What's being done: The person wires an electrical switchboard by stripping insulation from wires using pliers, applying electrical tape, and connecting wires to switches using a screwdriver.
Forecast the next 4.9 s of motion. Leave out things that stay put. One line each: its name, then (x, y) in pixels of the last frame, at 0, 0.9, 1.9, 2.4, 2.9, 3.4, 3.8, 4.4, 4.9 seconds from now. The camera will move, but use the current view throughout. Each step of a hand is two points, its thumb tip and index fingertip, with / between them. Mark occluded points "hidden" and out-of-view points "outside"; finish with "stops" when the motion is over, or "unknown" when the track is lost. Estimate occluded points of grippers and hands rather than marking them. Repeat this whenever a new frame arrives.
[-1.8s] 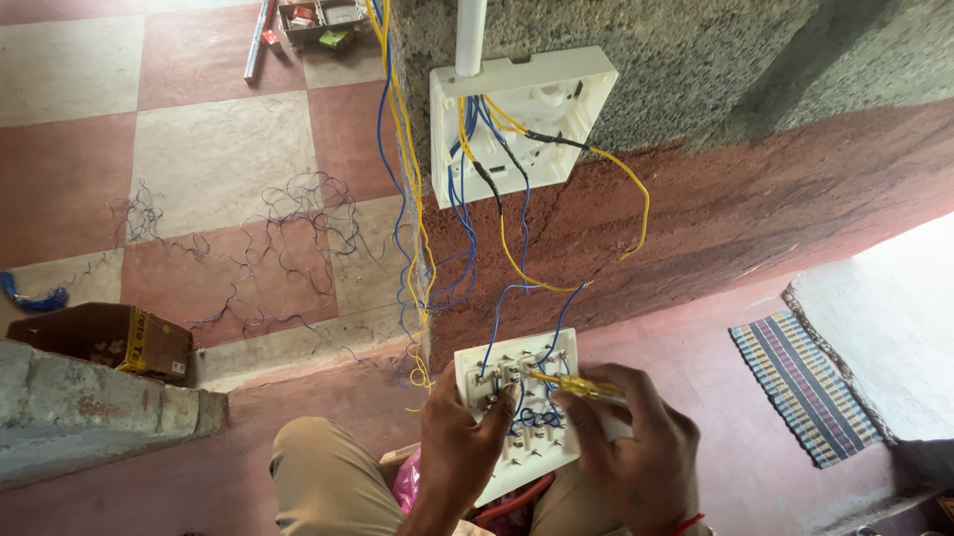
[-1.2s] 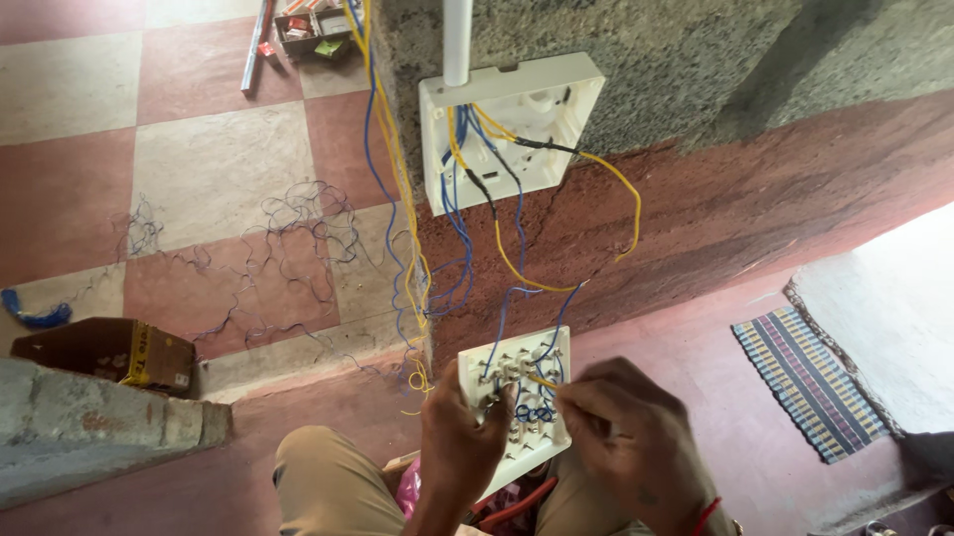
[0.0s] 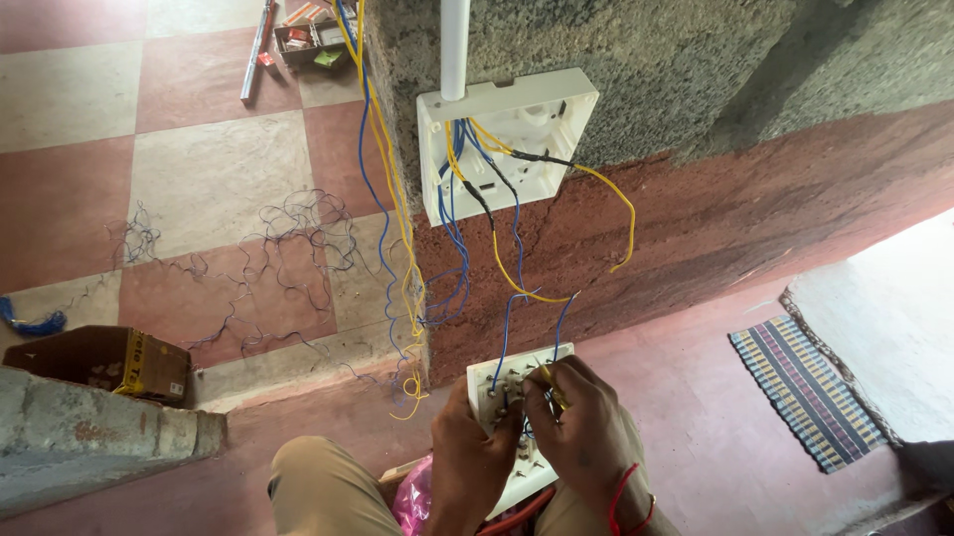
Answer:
white switchboard panel: (522, 424) (518, 426) (517, 420) (517, 424) (519, 431) (501, 406) (492, 392) (497, 378) (491, 366)
yellow tester screwdriver: (553, 387) (547, 393) (549, 388) (549, 393) (547, 358) (544, 322) (524, 334) (564, 312) (544, 325)
left hand: (516, 404)/(502, 385) (516, 404)/(502, 387) (513, 400)/(500, 383) (513, 404)/(500, 387) (513, 410)/(501, 398) (490, 390)/(477, 378) (476, 378)/(463, 369) (486, 370)/(477, 354) (477, 359)/(471, 349)
right hand: (532, 384)/(541, 384) (532, 393)/(528, 380) (529, 383)/(533, 376) (525, 386)/(532, 381) (543, 328)/(540, 294) (537, 332)/(546, 329) (492, 343)/(517, 338) (525, 329)/(520, 322) (520, 325)/(521, 318)

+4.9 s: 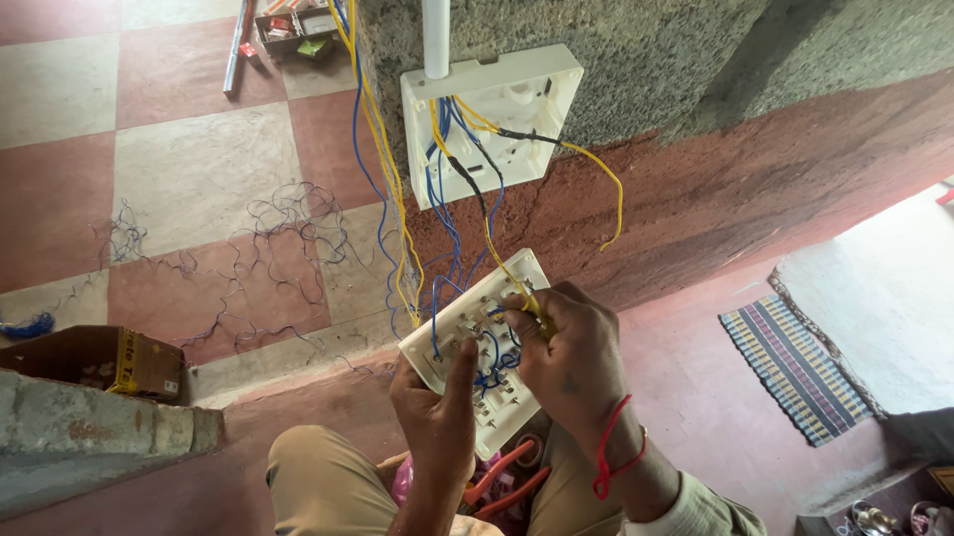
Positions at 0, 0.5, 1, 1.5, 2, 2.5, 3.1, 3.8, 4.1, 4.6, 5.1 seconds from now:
white switchboard panel: (484, 353) (485, 349) (491, 353) (494, 355) (484, 346) (493, 338) (493, 336) (497, 335) (503, 333) (513, 336) (516, 332)
yellow tester screwdriver: (535, 310) (525, 333) (532, 334) (514, 323) (520, 318) (532, 351) (538, 341) (540, 341) (562, 350) stops
yellow wire with taped joint: (487, 231) (481, 232) (487, 234) (469, 238) (469, 237) (503, 232) stops
left hand: (470, 347)/(464, 337) (468, 349)/(461, 336) (478, 351)/(469, 336) (479, 348)/(466, 331) (470, 335)/(457, 327) (475, 323)/(460, 319) (487, 326)/(462, 323) (493, 327)/(467, 322) (498, 331)/(462, 317) (503, 332)/(474, 321) (504, 336)/(481, 318)
right hand: (511, 311)/(512, 304) (512, 323)/(514, 315) (518, 327)/(519, 316) (542, 339)/(518, 319) (504, 321)/(500, 301) (546, 384)/(530, 351) (541, 356)/(542, 331) (547, 359)/(543, 335) (548, 357)/(555, 332) (560, 353)/(564, 335) (553, 361)/(570, 342)

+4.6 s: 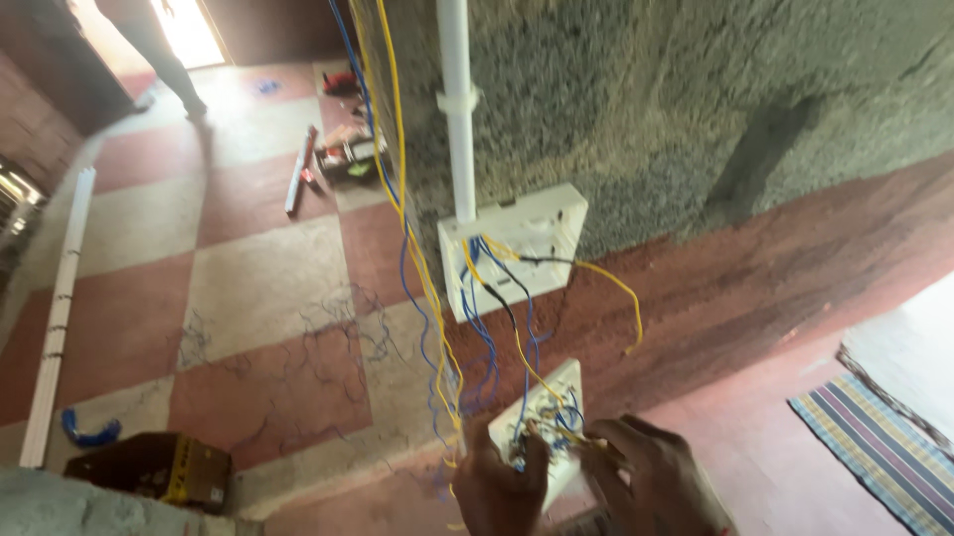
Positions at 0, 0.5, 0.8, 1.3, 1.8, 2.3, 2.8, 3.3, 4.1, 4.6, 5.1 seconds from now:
white switchboard panel: (541, 432) (546, 424) (549, 433) (541, 424) (548, 422) (556, 414) (564, 410) (568, 413) (563, 430) stops
yellow tester screwdriver: (584, 442) (586, 444) (598, 446) (579, 432) (581, 428) (605, 433) (599, 422) (600, 422) (593, 420) (592, 423) (600, 429)
left hand: (531, 428)/(502, 416) (534, 429)/(510, 410) (536, 434)/(499, 416) (533, 429)/(506, 415) (542, 425)/(513, 411) (549, 423)/(521, 407) (555, 418)/(530, 404) (561, 415)/(536, 400) (552, 416)/(527, 405) (558, 416)/(531, 426) (558, 423)/(533, 412)
right hand: (587, 451)/(590, 432) (585, 456)/(601, 435) (587, 451)/(600, 434) (583, 443)/(595, 437) (598, 437)/(618, 450) (601, 443)/(606, 443) (609, 437)/(613, 446) (610, 430)/(626, 450) (603, 452)/(607, 428) (608, 452)/(608, 430) (610, 457)/(617, 428)

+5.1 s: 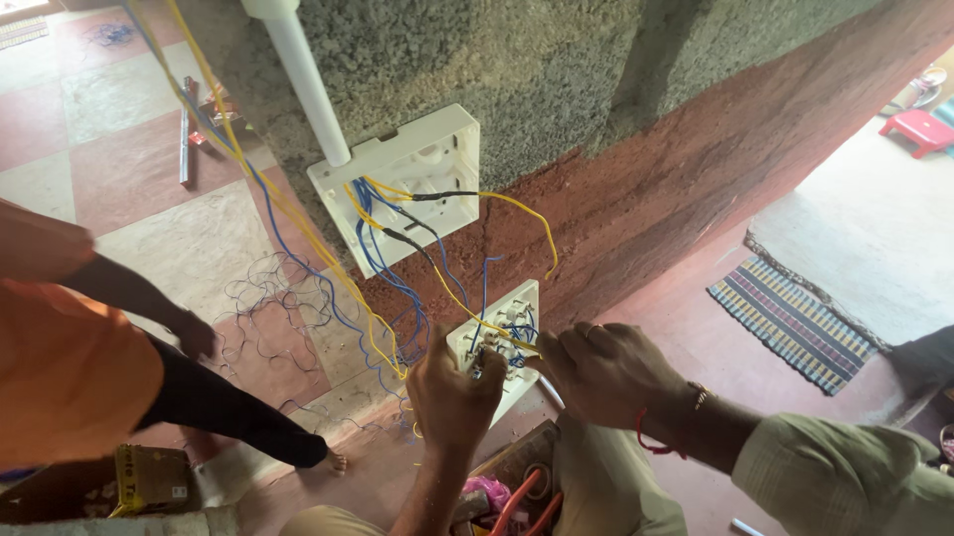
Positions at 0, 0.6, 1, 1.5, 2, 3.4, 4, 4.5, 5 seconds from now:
white switchboard panel: (496, 350) (483, 369) (496, 401) (467, 374) (463, 384) (447, 375) (433, 344) (404, 322) (404, 322)
yellow tester screwdriver: (525, 345) (565, 342) (464, 257) (541, 294) (529, 316) (523, 329) (580, 291) (548, 334) (519, 464)
yellow wire with taped joint: (531, 210) (531, 210) (531, 210) (531, 210) (531, 210) (531, 210) (524, 216) (479, 251) (399, 315)
blue wire with taped joint: (443, 252) (443, 252) (435, 256) (465, 258) (454, 263) (448, 254) (414, 267) stops
left hand: (486, 348)/(461, 343) (466, 363)/(449, 348) (472, 386)/(457, 369) (439, 366)/(419, 346) (428, 380)/(410, 345) (406, 350)/(400, 338) (405, 330)/(382, 314) (420, 342)/(428, 320) (490, 352)/(496, 337)
right hand: (537, 369)/(540, 341) (537, 352)/(548, 343) (448, 278)/(453, 264) (518, 319)/(513, 325) (509, 320)/(505, 320) (503, 316)/(489, 329) (553, 286)/(545, 268) (525, 327)/(516, 316) (514, 435)/(500, 425)

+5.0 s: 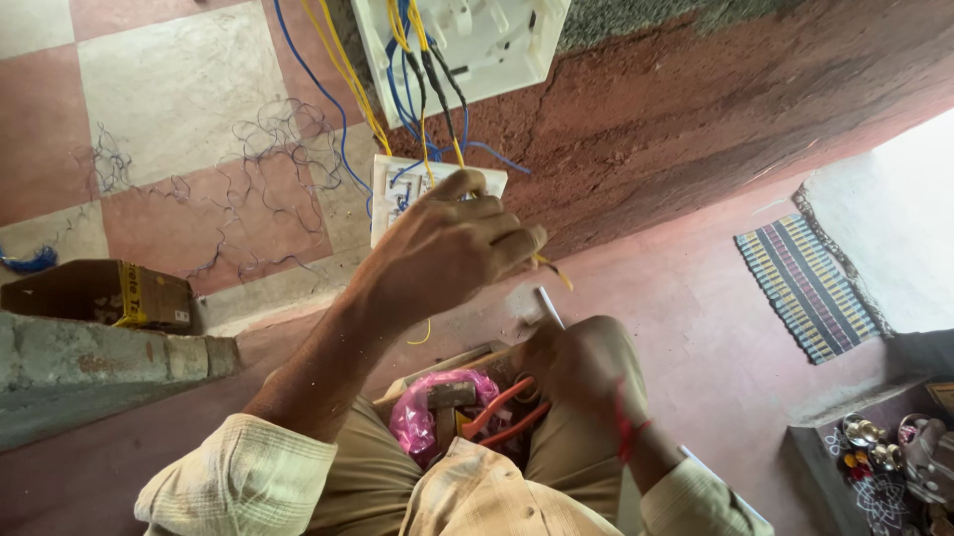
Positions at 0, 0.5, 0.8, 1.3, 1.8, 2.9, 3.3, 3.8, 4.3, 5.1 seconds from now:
yellow tester screwdriver: (531, 380) (482, 464) hidden hidden hidden (512, 463) (512, 463) (512, 463) hidden hidden
red-handled pliers: (495, 417) (490, 420) (472, 439) (548, 403) (585, 269) (585, 265) (588, 254) (505, 402) (500, 434) (510, 417)
yellow wire with taped joint: (459, 156) (452, 158) (444, 158) (450, 161) (444, 160) (458, 163) (458, 142) (454, 160) (402, 174) (430, 195)
left hand: (528, 256)/(539, 240) (502, 258)/(538, 242) (516, 258)/(539, 231) (542, 247)/(544, 227) (526, 233)/(532, 233) (567, 251)/(525, 240) (538, 213)/(524, 228) (500, 242)/(493, 244) (429, 250)/(428, 235) (434, 280)/(427, 261)
right hand: (526, 352)/(512, 339) (490, 445)/(488, 435) (483, 430)/(489, 415) (535, 398)/(527, 386) (559, 308)/(545, 303) (575, 292)/(573, 280) (564, 284)/(547, 289) (531, 406)/(511, 388) (506, 432)/(503, 400) (495, 464)/(500, 460)

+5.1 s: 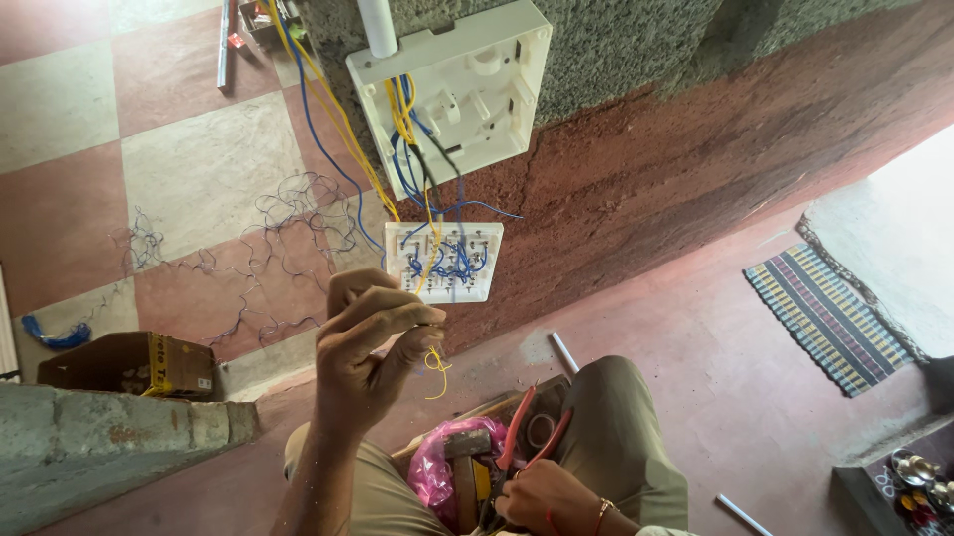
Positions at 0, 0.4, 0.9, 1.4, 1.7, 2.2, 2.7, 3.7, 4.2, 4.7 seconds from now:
yellow tester screwdriver: hidden hidden (505, 412) (542, 234) (518, 316) hidden hidden hidden hidden hidden
red-handled pliers: (525, 444) (525, 444) (525, 444) (525, 444) (525, 444) (525, 444) (522, 453) (555, 394) (575, 356) (563, 355)
yellow wire with taped joint: (432, 256) (422, 263) (411, 260) (440, 260) (470, 240) (563, 187) stops
short blue lead wire: (468, 204) (468, 204) (468, 204) (468, 204) (468, 204) (458, 210) (394, 291) (494, 321) stops
left hand: (439, 332)/(432, 315) (413, 346)/(409, 323) (438, 367)/(428, 354) (461, 380)/(456, 356) (393, 331)/(424, 301) (431, 242)/(414, 231) (405, 300)/(401, 292) (491, 333)/(492, 324) (497, 338)/(489, 347) (495, 337)/(490, 340)
right hand: (518, 514)/(522, 510) (514, 519)/(523, 515) (507, 421)/(519, 425) (520, 237)/(520, 236) (518, 335)/(510, 341) (510, 518)/(511, 515) (517, 464)/(512, 450) (543, 417)/(534, 422) (553, 390)/(556, 374) (547, 394)/(550, 383)

